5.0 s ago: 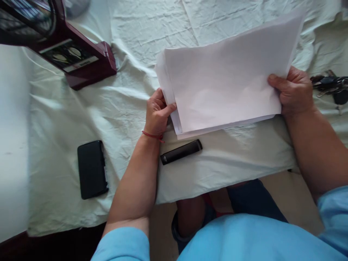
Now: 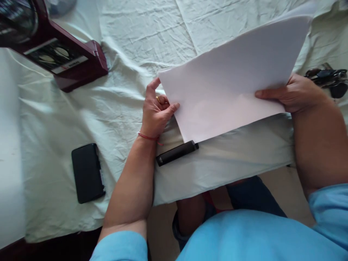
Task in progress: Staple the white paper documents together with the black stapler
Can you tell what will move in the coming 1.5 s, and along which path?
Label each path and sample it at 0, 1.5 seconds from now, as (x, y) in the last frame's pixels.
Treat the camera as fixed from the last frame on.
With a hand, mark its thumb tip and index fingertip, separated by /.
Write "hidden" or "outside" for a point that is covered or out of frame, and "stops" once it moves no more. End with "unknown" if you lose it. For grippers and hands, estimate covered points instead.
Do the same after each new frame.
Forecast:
stack of white paper sheets: (231, 83) (226, 98)
left hand: (180, 106)/(161, 79) (182, 156)/(185, 143)
right hand: (253, 97)/(253, 86) (251, 101)/(251, 97)

